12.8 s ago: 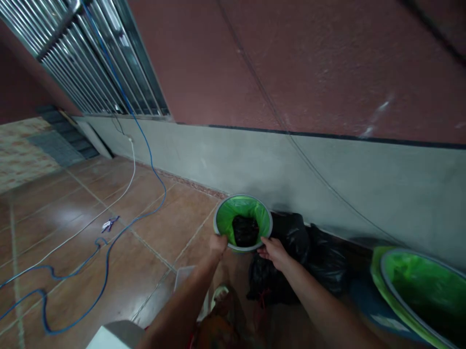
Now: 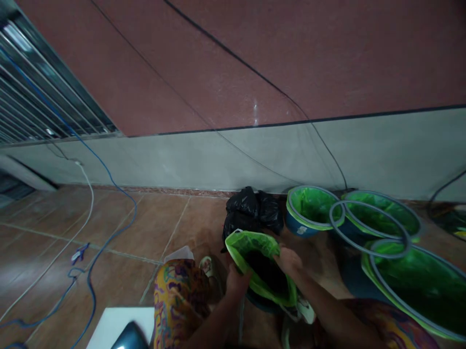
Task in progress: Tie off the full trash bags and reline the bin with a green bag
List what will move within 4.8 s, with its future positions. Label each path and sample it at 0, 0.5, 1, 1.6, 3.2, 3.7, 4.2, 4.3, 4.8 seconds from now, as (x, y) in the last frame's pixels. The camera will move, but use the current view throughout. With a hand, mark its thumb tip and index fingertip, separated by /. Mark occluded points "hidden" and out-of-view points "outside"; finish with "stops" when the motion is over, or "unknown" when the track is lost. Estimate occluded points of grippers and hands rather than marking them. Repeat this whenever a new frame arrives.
green drawstring trash bag: (263, 269) (265, 260) (270, 264) (267, 270) (274, 268) (271, 267) (273, 268) (273, 265) (268, 271)
left hand: (247, 271)/(239, 265) (229, 270)/(234, 269) (221, 266)/(227, 268) (220, 268)/(227, 267) unknown
right hand: (277, 255)/(279, 252) (304, 249)/(300, 249) (322, 250)/(319, 248) (290, 313)/(267, 289) (300, 287)/(290, 286) (300, 273)/(288, 266) (292, 283)/(283, 276) (293, 285)/(284, 278) (297, 269)/(290, 265)

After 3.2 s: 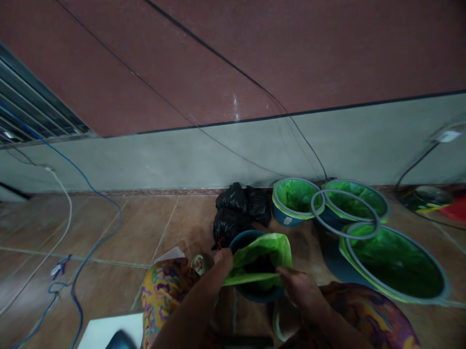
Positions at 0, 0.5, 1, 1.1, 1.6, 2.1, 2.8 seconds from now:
green drawstring trash bag: (260, 261) (256, 260) (256, 261) (258, 258) (252, 265) (255, 277) (251, 275)
right hand: (283, 276)/(275, 276) (280, 264)/(270, 258) (274, 274)/(266, 268) (274, 275)/(267, 270) (277, 260)/(272, 257) (266, 238)/(264, 240) (249, 246)/(252, 251)

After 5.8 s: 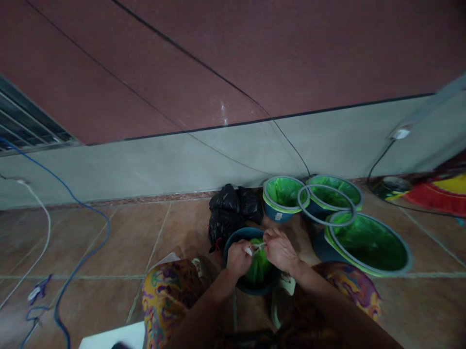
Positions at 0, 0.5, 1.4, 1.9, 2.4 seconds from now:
left hand: (252, 248)/(251, 256) (248, 237)/(246, 246) (254, 242)/(252, 244) (252, 250)/(255, 250) (252, 247)/(255, 250)
right hand: (266, 244)/(264, 244) (263, 236)/(267, 247) (257, 251)/(259, 260) (257, 244)/(251, 244) (252, 247)/(252, 252)

